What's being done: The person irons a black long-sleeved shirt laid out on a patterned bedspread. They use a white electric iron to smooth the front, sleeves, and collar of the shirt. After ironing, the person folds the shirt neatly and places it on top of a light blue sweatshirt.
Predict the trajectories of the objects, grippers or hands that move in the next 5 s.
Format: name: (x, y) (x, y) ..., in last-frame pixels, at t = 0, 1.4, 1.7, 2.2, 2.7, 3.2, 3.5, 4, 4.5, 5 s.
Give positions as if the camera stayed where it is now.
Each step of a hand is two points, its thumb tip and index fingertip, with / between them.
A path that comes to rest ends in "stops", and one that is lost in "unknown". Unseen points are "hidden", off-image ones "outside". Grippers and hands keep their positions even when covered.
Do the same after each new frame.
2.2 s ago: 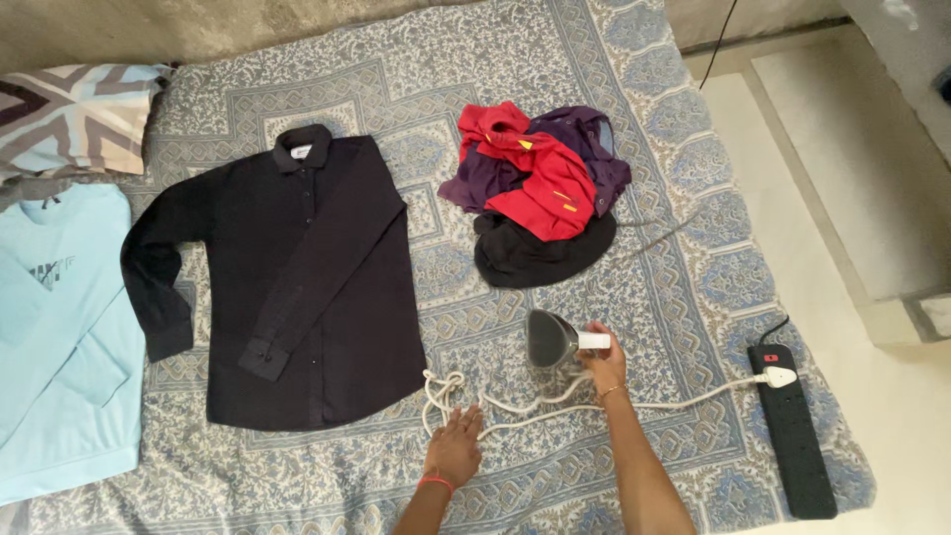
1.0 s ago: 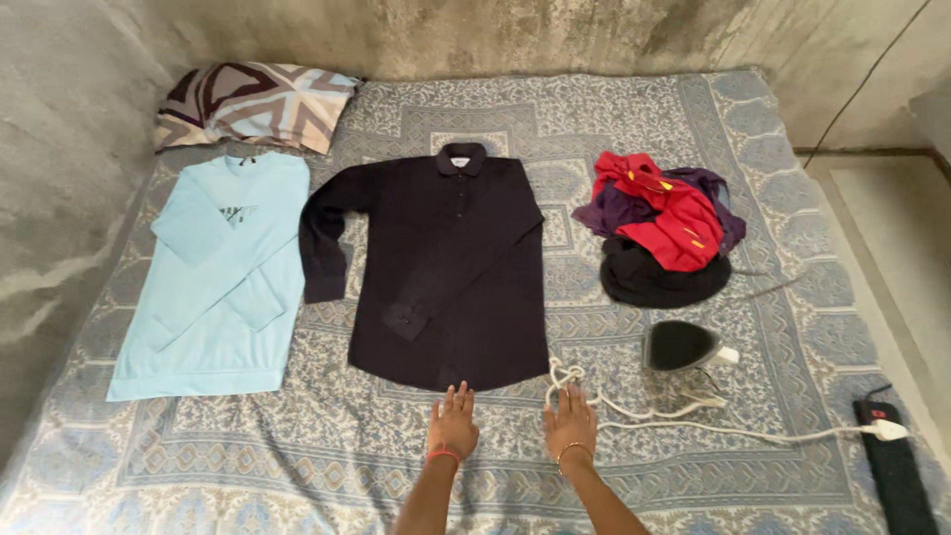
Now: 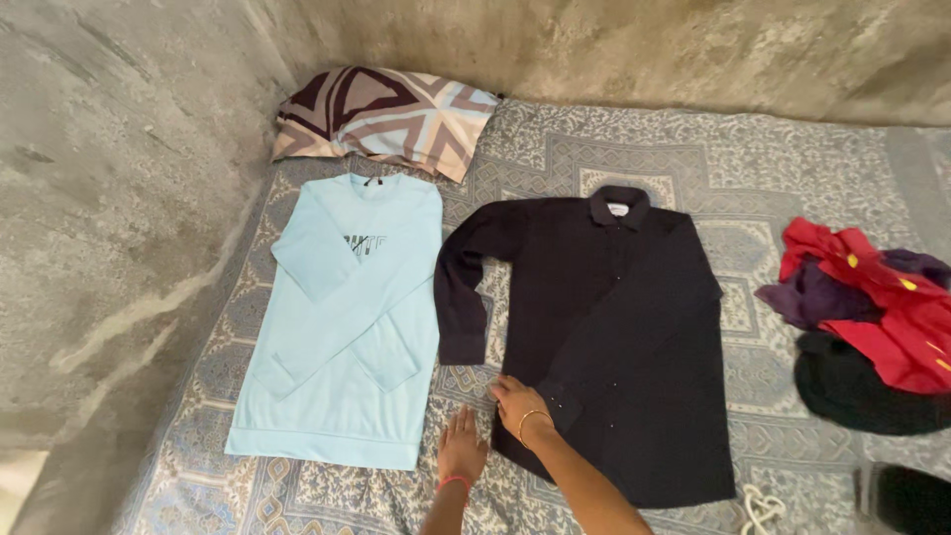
black long-sleeved shirt: (615, 339) (602, 322) (602, 330) (603, 328) (604, 333) (600, 328) (602, 317) (603, 298) (608, 303) (598, 323)
left hand: (483, 443)/(469, 406) (495, 313)/(517, 311) (502, 284)/(531, 281) (505, 257)/(503, 262) (502, 265)/(500, 267) (505, 269)/(501, 281) (510, 272)/(500, 256) (512, 272)/(506, 248) (507, 270)/(506, 250) (503, 271)/(501, 248)
right hand: (503, 406)/(494, 387) (569, 286)/(572, 276) (644, 326)/(652, 324) (686, 358)/(692, 356) (700, 419)/(700, 421) (686, 412)/(700, 424) (671, 408)/(695, 394) (559, 242)/(558, 233) (529, 204)/(533, 193) (510, 238)/(528, 218)

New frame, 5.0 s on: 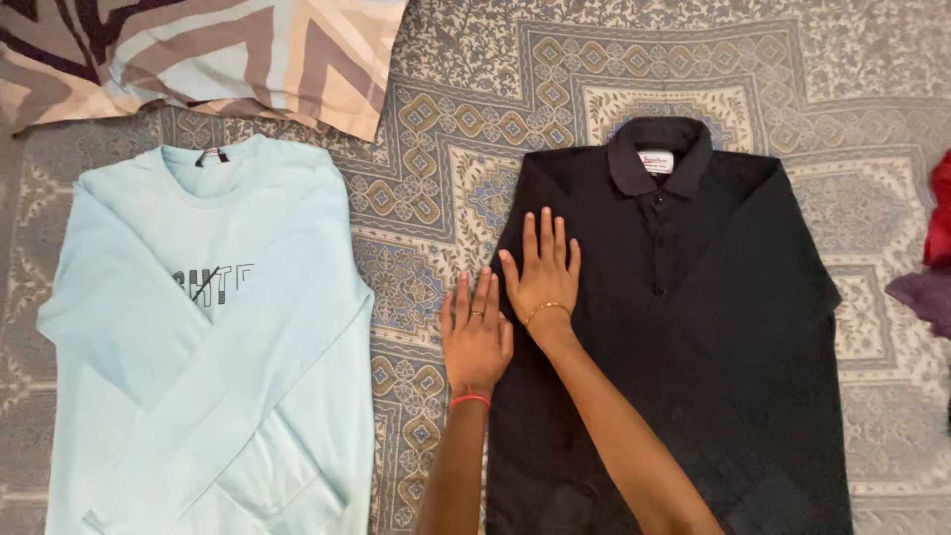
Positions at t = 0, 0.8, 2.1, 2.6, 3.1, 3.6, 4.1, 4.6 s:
left hand: (498, 315)/(493, 277) (506, 311)/(486, 277) (650, 487)/(641, 444) (712, 534)/(674, 494) (714, 534)/(678, 494) (714, 533)/(680, 495) (702, 527)/(670, 490) (659, 518)/(639, 479)
right hand: (505, 252)/(533, 214) (652, 432)/(712, 412) outside outside outside outside outside outside

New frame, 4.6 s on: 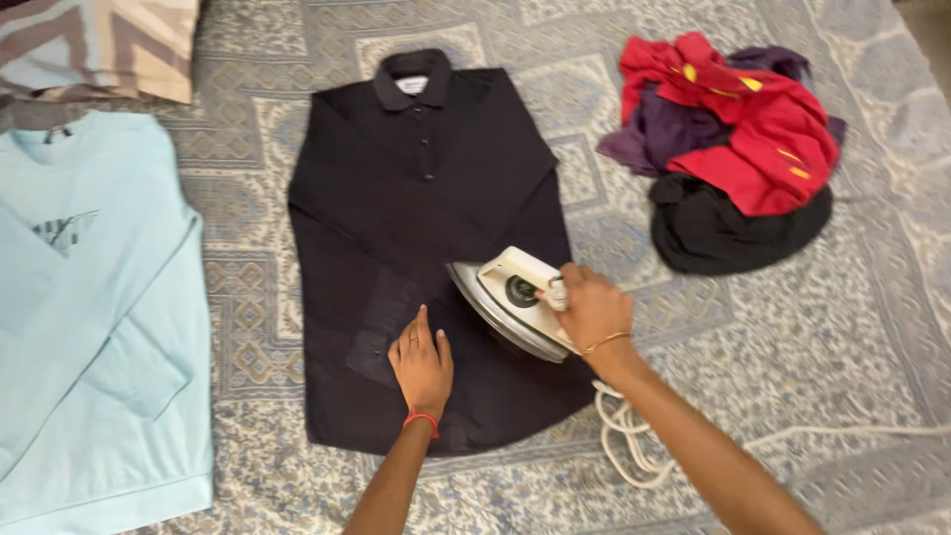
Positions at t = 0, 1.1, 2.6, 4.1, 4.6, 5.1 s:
white electric iron: (516, 302) (353, 227) (331, 168) (322, 191) (337, 204) (346, 210)
left hand: (440, 333)/(421, 308) (316, 231)/(300, 207) (306, 229)/(298, 204) stops
right hand: (538, 295)/(567, 284) (390, 236)/(349, 182) (344, 170)/(342, 114) (334, 200)/(349, 145) (357, 216)/(377, 165) (366, 218)/(394, 171)

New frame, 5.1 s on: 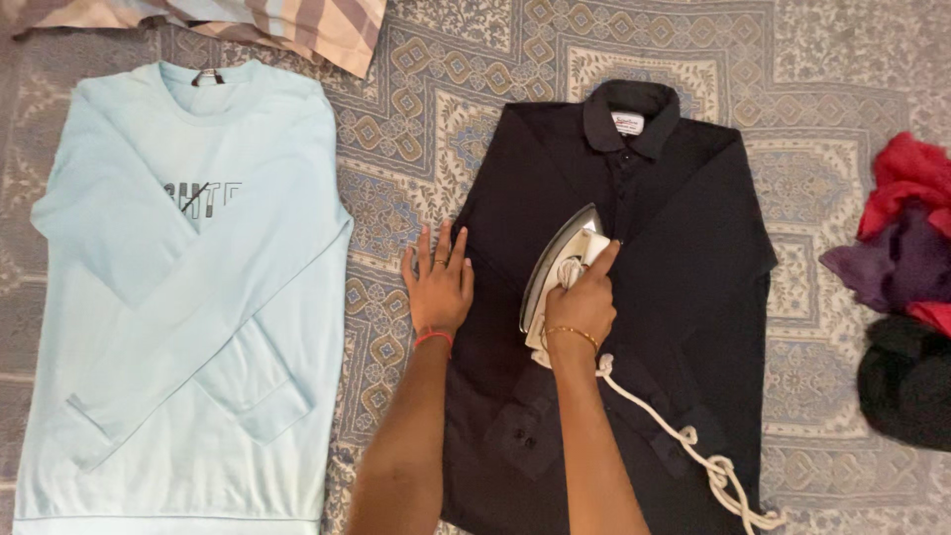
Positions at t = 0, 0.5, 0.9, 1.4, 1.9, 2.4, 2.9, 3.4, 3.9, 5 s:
white electric iron: (562, 282) (579, 306) (592, 334) (623, 374) (624, 406) (648, 409) (648, 418) (632, 469) (668, 463) (688, 488)
left hand: (466, 262)/(463, 230) (467, 259)/(464, 227) (466, 256)/(464, 225) (467, 256)/(465, 225) (565, 320)/(571, 285) (604, 336)/(612, 308) unknown
right hand: (566, 286)/(623, 243) (580, 314)/(639, 272) (587, 350)/(657, 309) (617, 390)/(695, 358) (616, 405)/(689, 370) (659, 391)/(716, 373) (655, 403)/(715, 384) (625, 468)/(681, 435) (664, 462)/(719, 433) (688, 483)/(742, 452)

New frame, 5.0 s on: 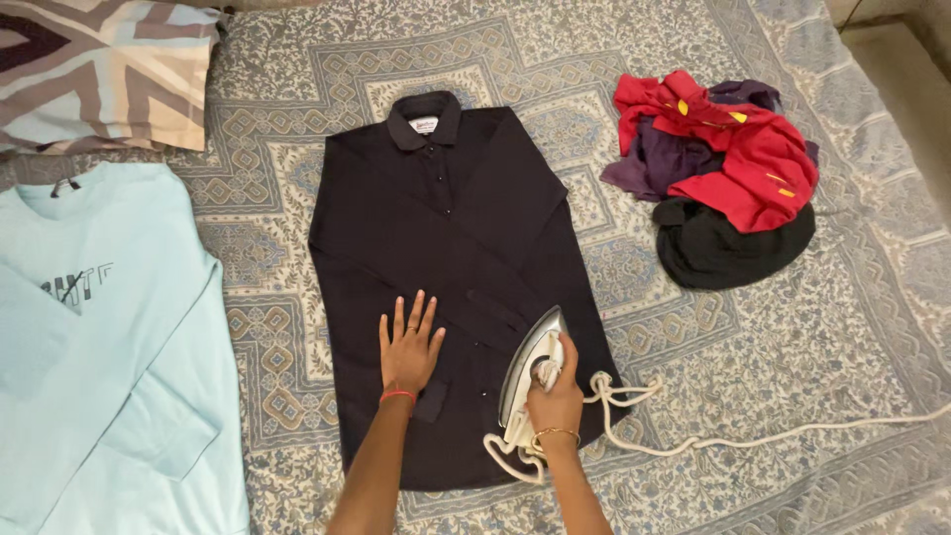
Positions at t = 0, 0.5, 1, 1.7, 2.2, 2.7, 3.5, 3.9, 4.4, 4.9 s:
white electric iron: (535, 377) (520, 356) (512, 326) (502, 322) (464, 295) (440, 258) (399, 211) (381, 190) (362, 186) (358, 208)
left hand: (442, 329)/(432, 297) (440, 332)/(431, 302) (439, 333)/(432, 305) (434, 331)/(425, 302) (418, 322)/(412, 293) (397, 310)/(383, 281) stops
right hand: (534, 375)/(562, 332) (523, 367)/(529, 314) (514, 334)/(514, 284) (501, 324)/(505, 279) (464, 297)/(456, 250) (439, 257)/(423, 216) (393, 207)/(376, 167) (371, 182)/(355, 146) (355, 178)/(336, 141) (353, 204)/(334, 168)

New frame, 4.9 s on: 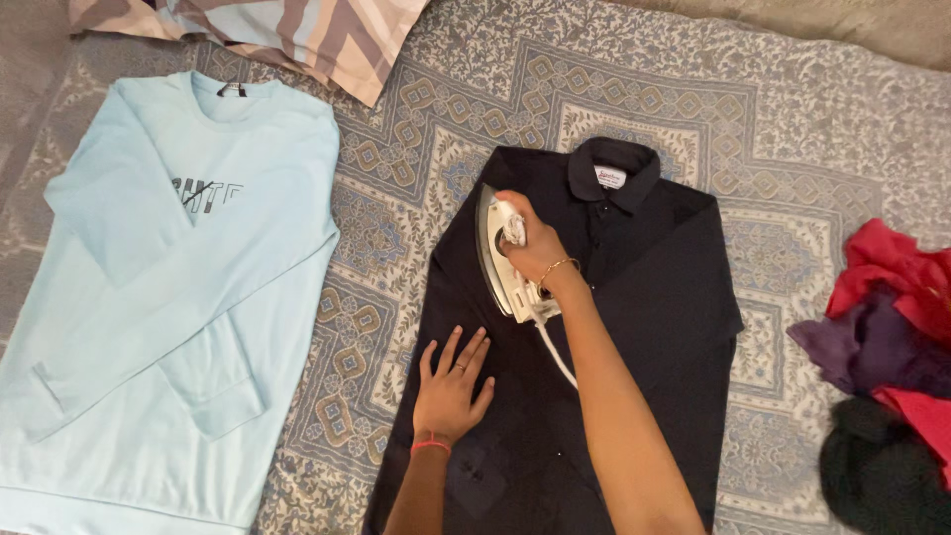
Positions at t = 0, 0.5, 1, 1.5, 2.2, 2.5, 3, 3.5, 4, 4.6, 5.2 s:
white electric iron: (507, 253) (492, 268) (489, 278) (485, 291) (476, 284) (472, 290) (468, 293) (466, 296) (457, 304) (507, 315) (543, 364)
left hand: (492, 376)/(486, 338) (490, 381)/(484, 339) (486, 379)/(477, 333) (447, 341)/(437, 312) (428, 254)/(426, 240) (428, 255)/(426, 243) (427, 256)/(424, 245) (418, 255)/(421, 247) (406, 240)/(410, 221) (441, 284)/(444, 255) (441, 284)/(442, 256)
right hand: (503, 246)/(502, 199) (488, 259)/(483, 211) (484, 276)/(475, 228) (482, 290)/(472, 240) (475, 285)/(465, 235) (472, 292)/(460, 243) (464, 295)/(454, 247) (463, 296)/(454, 247) (452, 306)/(452, 252) (509, 305)/(531, 258) (538, 355)/(567, 307)

